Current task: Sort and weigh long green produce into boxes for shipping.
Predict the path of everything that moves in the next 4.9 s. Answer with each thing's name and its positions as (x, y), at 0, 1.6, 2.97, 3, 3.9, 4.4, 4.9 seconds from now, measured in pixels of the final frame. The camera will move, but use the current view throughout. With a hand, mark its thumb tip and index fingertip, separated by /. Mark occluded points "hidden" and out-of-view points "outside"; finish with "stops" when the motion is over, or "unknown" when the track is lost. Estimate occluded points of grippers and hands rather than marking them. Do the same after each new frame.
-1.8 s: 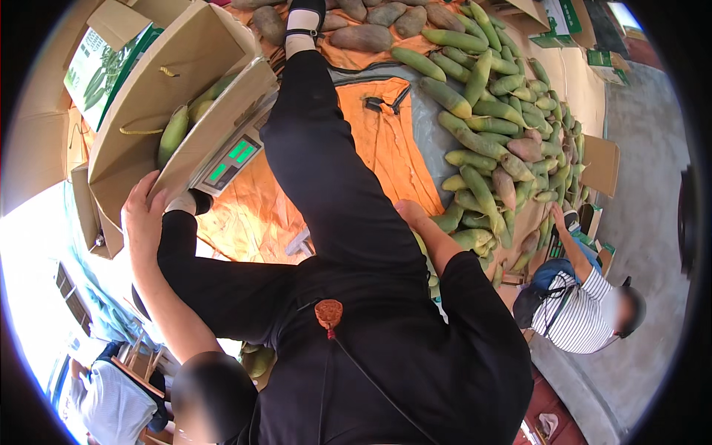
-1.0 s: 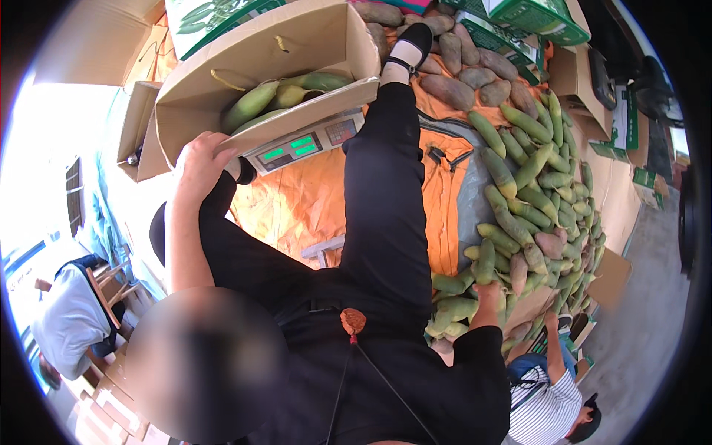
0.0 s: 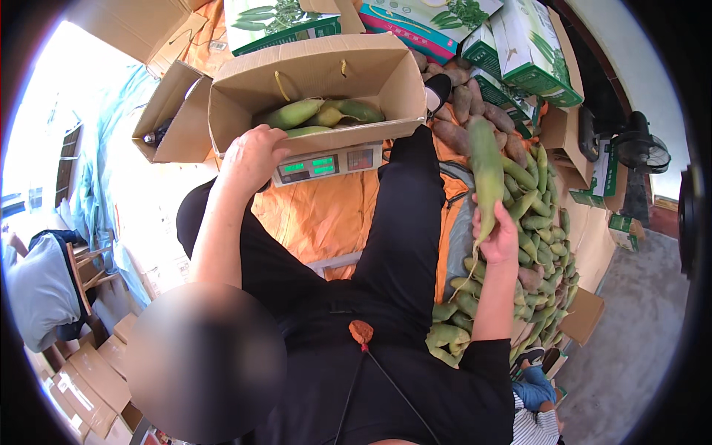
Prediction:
cardboard box with yellow rope handles: (317, 95) (314, 106) (323, 95) (321, 95) (303, 101) (314, 100) (317, 100)
green radish with long root: (486, 172) (335, 99) stops
large green radish: hidden (408, 305) (435, 273) (434, 271) (396, 84) (308, 121) (308, 121)
left hand: (283, 151)/(281, 139) (263, 139)/(261, 125) (281, 150)/(275, 131) (282, 151)/(275, 131) (280, 155)/(275, 139) (282, 151)/(277, 132) (285, 149)/(283, 127)
right hand: (499, 201)/(479, 197) (422, 299)/(428, 293) (426, 277)/(440, 265) (425, 276)/(438, 263) (431, 98)/(457, 64) (448, 114)/(449, 99) (451, 215)/(451, 210)

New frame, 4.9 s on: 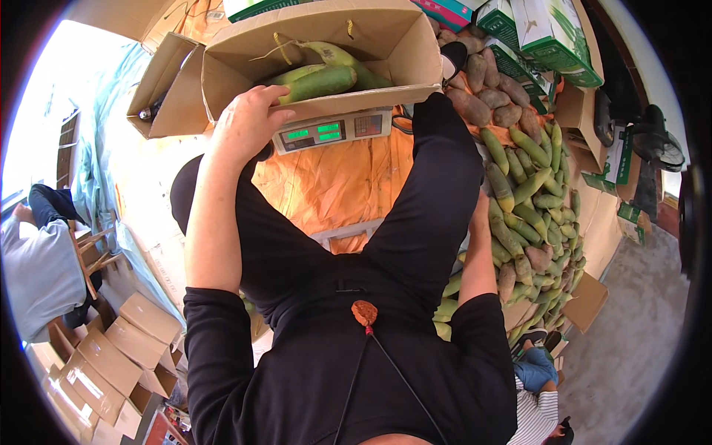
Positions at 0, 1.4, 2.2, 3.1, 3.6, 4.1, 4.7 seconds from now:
cardboard box with yellow rope handles: (320, 61) (316, 53) (313, 58) (85, 224) (179, 275) (193, 281) (188, 285)
left hand: (286, 114)/(283, 91) (210, 67)/(196, 54) (229, 78)/(221, 88) (77, 255)/(84, 251) (150, 316)/(149, 321) (150, 307)/(147, 307) (187, 156)/(184, 138)
right hand: (463, 187)/(462, 181) (429, 53)/(443, 59) (433, 64)/(437, 64) (184, 92)/(215, 90) (222, 255)/(224, 252) (176, 229)/(179, 228) (476, 54)/(471, 55)

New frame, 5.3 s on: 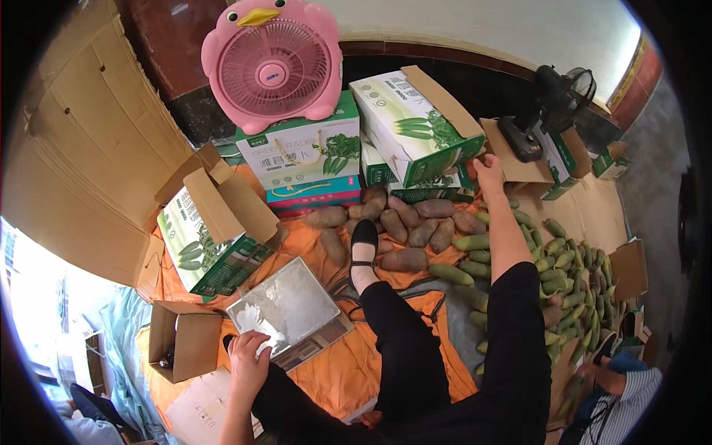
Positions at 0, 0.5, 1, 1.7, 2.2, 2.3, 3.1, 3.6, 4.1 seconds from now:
cardboard box with yellow rope handles and green tab: (417, 125) (414, 125) (424, 150) (383, 240) (240, 309) (245, 307) (257, 300) (261, 307) (262, 298)
left hand: (270, 351)/(268, 342) (264, 349)/(262, 340) (250, 359)/(248, 351) (228, 376)/(224, 368) (215, 389)/(193, 372) (221, 386)/(200, 366) (248, 376)/(240, 351) (256, 372)/(248, 349) (252, 362)/(248, 344)
right hand: (475, 160)/(484, 156) (471, 135)/(490, 131) (471, 167)/(469, 161) (420, 297)/(417, 281) (313, 325)/(312, 327) (315, 319)/(315, 320) (386, 296)/(379, 288) (440, 308)/(435, 302) (440, 351)/(436, 345)

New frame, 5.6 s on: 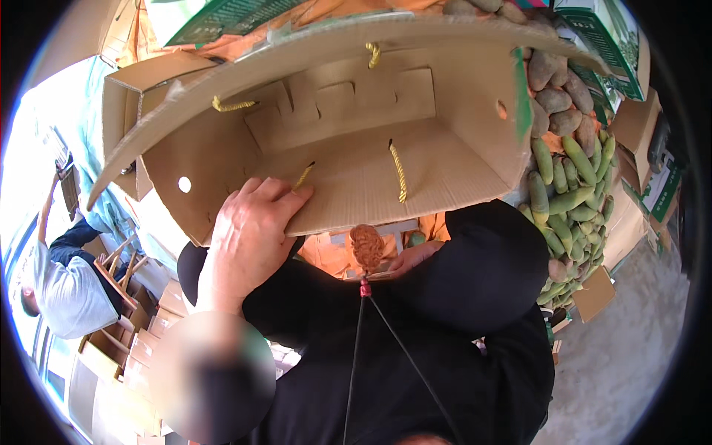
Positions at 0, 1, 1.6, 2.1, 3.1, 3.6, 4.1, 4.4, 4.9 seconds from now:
cardboard box with yellow rope handles and green tab: (334, 133) (365, 155) (343, 129) (320, 102) (293, 93) (289, 89) (285, 75) (298, 85) (304, 98)
green radish: hidden hidden hidden hidden hidden (417, 214) (461, 222) (501, 213) hidden
small gray-framed stool: (376, 274) (386, 269) (376, 218) (369, 253) stops
left hand: (294, 224)/(306, 191) (287, 233)/(312, 199) (299, 219)/(320, 186) (299, 203)/(309, 172) (289, 190)/(291, 160) (287, 188)/(281, 165) (268, 182)/(262, 161) (291, 186)/(285, 169) (307, 182)/(300, 165)
right hand: (430, 205)/(425, 198) (432, 242)/(426, 235) (445, 234)/(439, 226) (466, 230)/(462, 225) (412, 219)/(417, 213) (408, 226)/(419, 216) (461, 223)/(469, 212) (500, 216)/(514, 208) unknown

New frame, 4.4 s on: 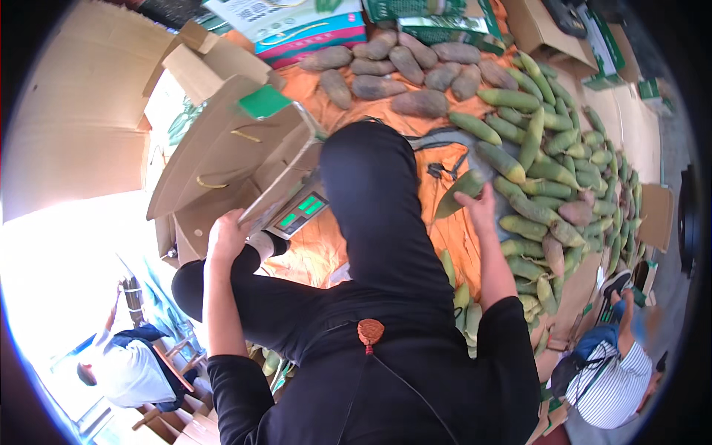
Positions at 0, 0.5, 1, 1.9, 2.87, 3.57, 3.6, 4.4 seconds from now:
green radish: (459, 194) (201, 88) (254, 189) hidden hidden (283, 182) stops
pale green radish: (447, 267) (447, 267) (447, 267) (447, 267) hidden (373, 88) (329, 92) hidden
right hand: (456, 195)/(470, 181) (209, 143)/(172, 79) (263, 187)/(255, 178) (446, 185)/(450, 173) (448, 256)/(447, 256) (446, 108)/(471, 62) (425, 97)/(453, 40) (207, 203)/(206, 191)

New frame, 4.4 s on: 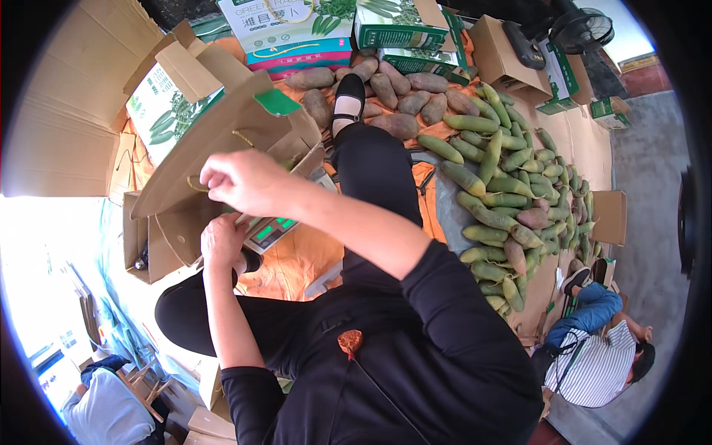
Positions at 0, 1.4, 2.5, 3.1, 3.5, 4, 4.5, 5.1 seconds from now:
cardboard box with yellow rope handles and green tab: (228, 161) (232, 178) (214, 176) (222, 174) (230, 165) (233, 173) stops
slender green radish: (441, 148) (448, 163) (247, 164) (269, 169) stops
dark green radish with yellow tip: (464, 178) (464, 178) (464, 178) (464, 178) (464, 178) (456, 176) (453, 180) (439, 189)
right hand: (213, 195)/(211, 183) (423, 164)/(420, 158) (248, 174)/(231, 138) (258, 134)/(250, 112) (418, 142)/(422, 133) (467, 193)/(469, 180) (467, 190)/(468, 175) (443, 211)/(454, 196)

